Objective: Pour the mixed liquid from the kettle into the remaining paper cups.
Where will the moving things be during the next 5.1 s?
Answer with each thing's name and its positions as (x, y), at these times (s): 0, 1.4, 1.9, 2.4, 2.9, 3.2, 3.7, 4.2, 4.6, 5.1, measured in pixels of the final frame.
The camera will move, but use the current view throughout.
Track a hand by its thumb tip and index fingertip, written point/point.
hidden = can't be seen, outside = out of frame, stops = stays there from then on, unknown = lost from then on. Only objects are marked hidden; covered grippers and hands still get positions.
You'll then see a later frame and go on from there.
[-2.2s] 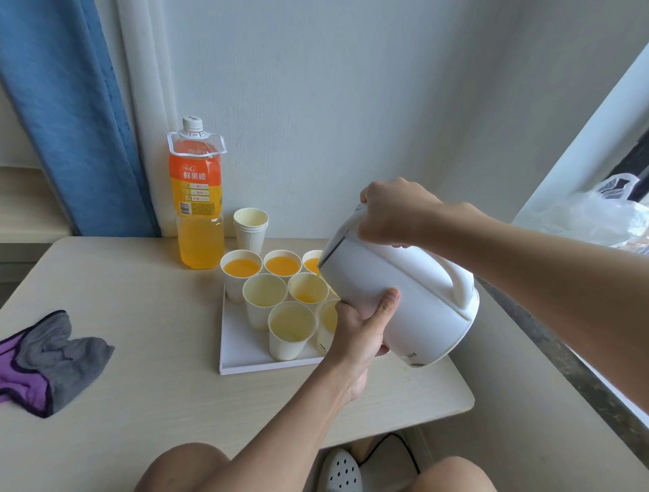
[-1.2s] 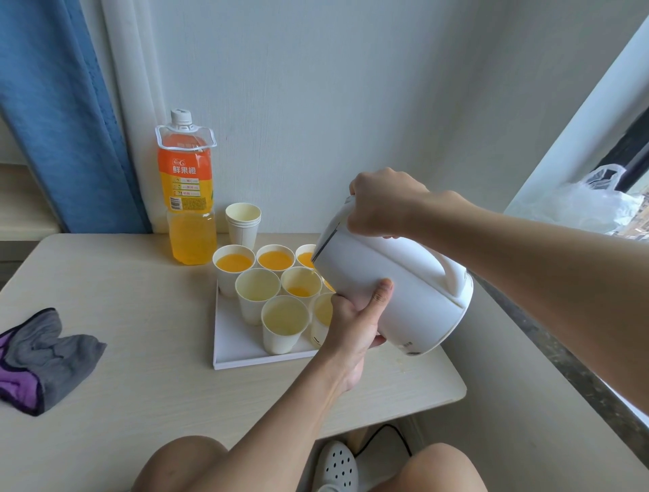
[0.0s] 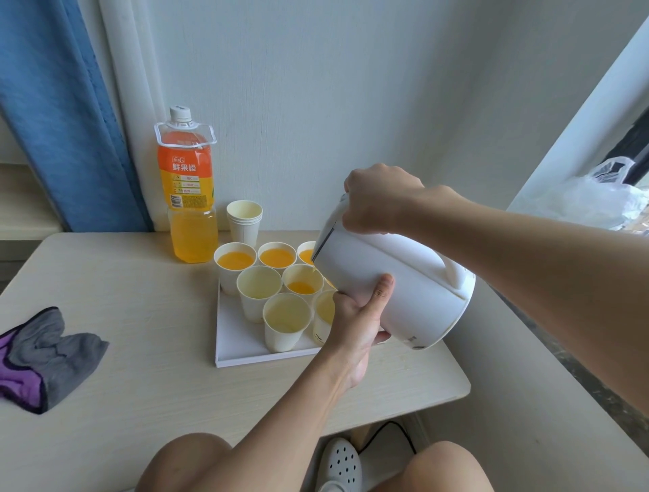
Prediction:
white electric kettle: (393, 271) (387, 271) (389, 270) (395, 268) (388, 269) (381, 267) (382, 268) (390, 268) (373, 262) (338, 259)
left hand: (397, 278)/(384, 280) (389, 275)/(380, 274) (389, 274)/(382, 274) (396, 276)/(375, 276) (386, 273)/(373, 276) (379, 271)/(376, 276) (381, 267)/(374, 275) (385, 274)/(377, 275) (366, 263)/(352, 267) (329, 255)/(320, 258)
right hand: (360, 208)/(362, 210) (340, 205)/(351, 208) (338, 205)/(351, 209) (370, 205)/(369, 213) (361, 207)/(362, 213) (351, 211)/(346, 215) (343, 209)/(344, 213) (359, 207)/(358, 212) (351, 202)/(347, 206) (288, 196)/(295, 202)

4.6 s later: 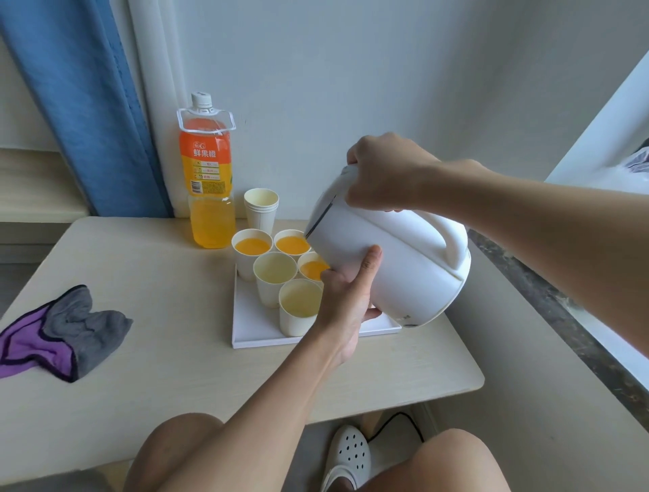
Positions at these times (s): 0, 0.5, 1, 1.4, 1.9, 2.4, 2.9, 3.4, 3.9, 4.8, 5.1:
white electric kettle: (389, 249) (359, 244) (354, 245) (354, 246) (354, 246) (354, 247) (351, 246) (348, 245) (343, 243) stops
left hand: (382, 249)/(367, 254) (346, 238)/(336, 245) (340, 237)/(334, 243) (341, 240)/(334, 247) (339, 241)/(341, 250) (343, 242)/(346, 251) (340, 238)/(345, 246) (337, 236)/(341, 244) (334, 230)/(339, 242) stops
right hand: (369, 187)/(365, 191) (306, 179)/(313, 186) (292, 180)/(304, 180) (292, 183)/(302, 180) (286, 185)/(299, 177) (278, 183)/(290, 180) (272, 185)/(281, 180) (268, 183)/(274, 178) (264, 183)/(270, 177) (256, 181)/(265, 174) (265, 176)/(273, 172)

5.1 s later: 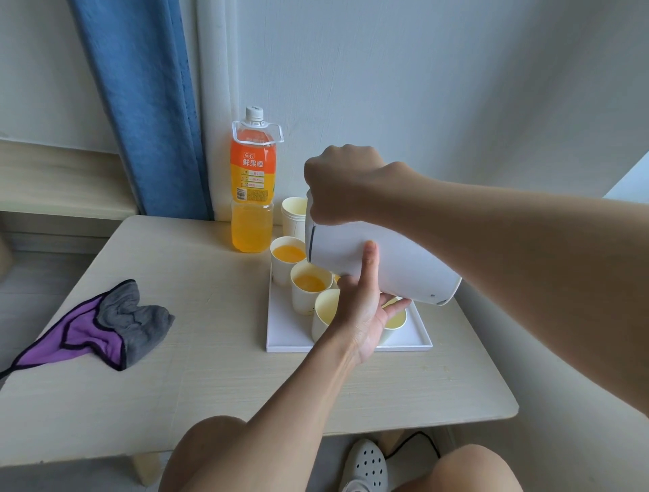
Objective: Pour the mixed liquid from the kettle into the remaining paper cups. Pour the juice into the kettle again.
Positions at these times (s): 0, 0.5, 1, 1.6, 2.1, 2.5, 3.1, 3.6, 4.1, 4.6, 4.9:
white electric kettle: (384, 254) (410, 258) (251, 251) (195, 273) (202, 263) (187, 266) (190, 267) (190, 267) (189, 269) (184, 298) (179, 306)
large orange juice bottle: (253, 184) (253, 184) (253, 184) (253, 184) (253, 184) (253, 184) (250, 181) (251, 173) (238, 120) (253, 195) (251, 328)
left hand: (376, 245)/(377, 257) (359, 232)/(381, 254) (211, 156)/(230, 209) (203, 218)/(181, 243) (219, 235)/(188, 233) (199, 206)/(157, 171) (245, 140)/(230, 127) (249, 155)/(229, 133) (221, 243)/(166, 197) (131, 299)/(176, 229) (123, 293)/(182, 237)
right hand: (318, 189)/(330, 187) (417, 178)/(407, 183) (256, 151)/(274, 169) (197, 268)/(210, 253) (179, 287)/(199, 254) (201, 217)/(193, 228) (246, 111)/(253, 112) (239, 84)/(256, 93) outside outside/(284, 12) (241, 113)/(276, 146)

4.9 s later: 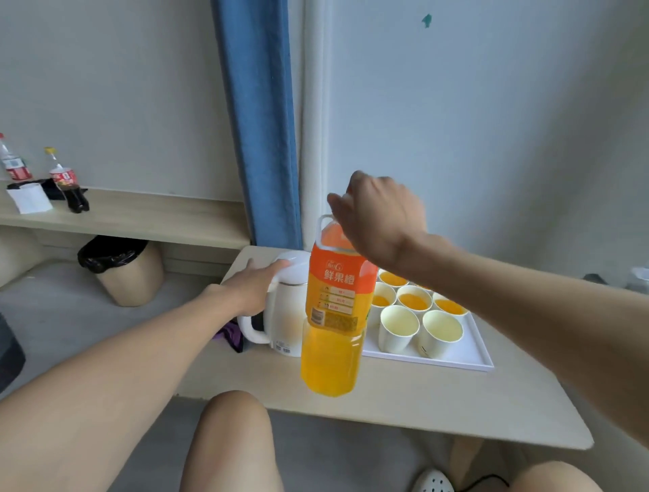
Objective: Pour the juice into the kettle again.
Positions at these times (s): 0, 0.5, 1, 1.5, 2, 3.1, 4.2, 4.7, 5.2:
large orange juice bottle: (338, 304) (346, 330) (348, 341) (364, 347) (364, 347) (368, 346) (367, 346) (368, 345) (369, 341)
left hand: (256, 292)/(289, 259) (243, 297)/(276, 254) (299, 287)/(303, 280) (399, 318)/(368, 270) (384, 329)/(372, 276) (382, 326)/(375, 259) (380, 328)/(373, 271) (386, 330)/(375, 269) (383, 333)/(369, 272)
right hand: (336, 188)/(354, 202) (337, 238)/(356, 245) (338, 251)/(356, 256) (339, 250)/(368, 263) (344, 255)/(373, 255) (368, 272)/(356, 263) (353, 276)/(347, 248) (358, 265)/(358, 255) (427, 286)/(435, 281)

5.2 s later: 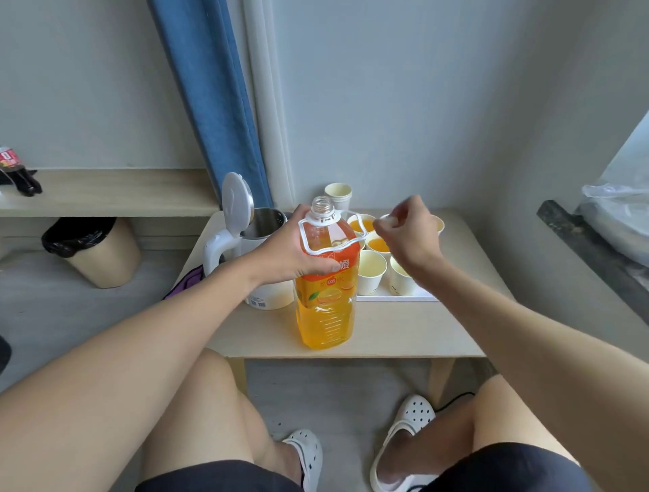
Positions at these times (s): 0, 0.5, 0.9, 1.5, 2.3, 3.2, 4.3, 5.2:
large orange juice bottle: (327, 277) (328, 277) (328, 275) (322, 283) (365, 257) (367, 264) (357, 256) (356, 253)
white bottle cap: (385, 219) (375, 284) (369, 322) stops
left hand: (342, 270)/(328, 215) (341, 269)/(328, 218) (341, 268)/(328, 218) (327, 254)/(311, 217) (288, 202)/(300, 207) (290, 228)/(323, 245) (287, 231)/(316, 241) (289, 230)/(316, 240)
right hand: (384, 221)/(392, 216) (380, 317)/(380, 316) (375, 316)/(376, 299) (316, 308)/(327, 249) (341, 272)/(362, 191) (335, 279)/(335, 215) (329, 271)/(325, 212) (331, 267)/(331, 214)

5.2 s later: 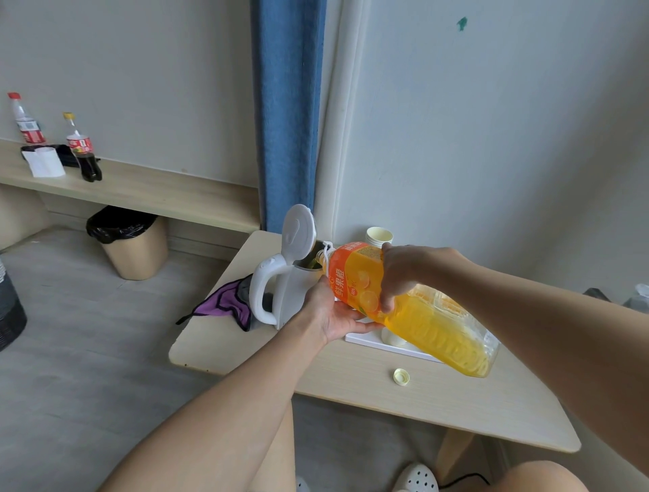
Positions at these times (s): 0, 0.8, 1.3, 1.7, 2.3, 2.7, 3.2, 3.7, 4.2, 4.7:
large orange juice bottle: (406, 305) (406, 301) (406, 299) (404, 298) (403, 297) (403, 296) (402, 294) (404, 291) (404, 287) (404, 285)
right hand: (382, 315)/(385, 261) (380, 315)/(387, 257) (382, 313)/(386, 253) (382, 312)/(388, 259) (382, 309)/(389, 262) (382, 310)/(389, 261) (385, 304)/(391, 260) (387, 303)/(393, 267) stops

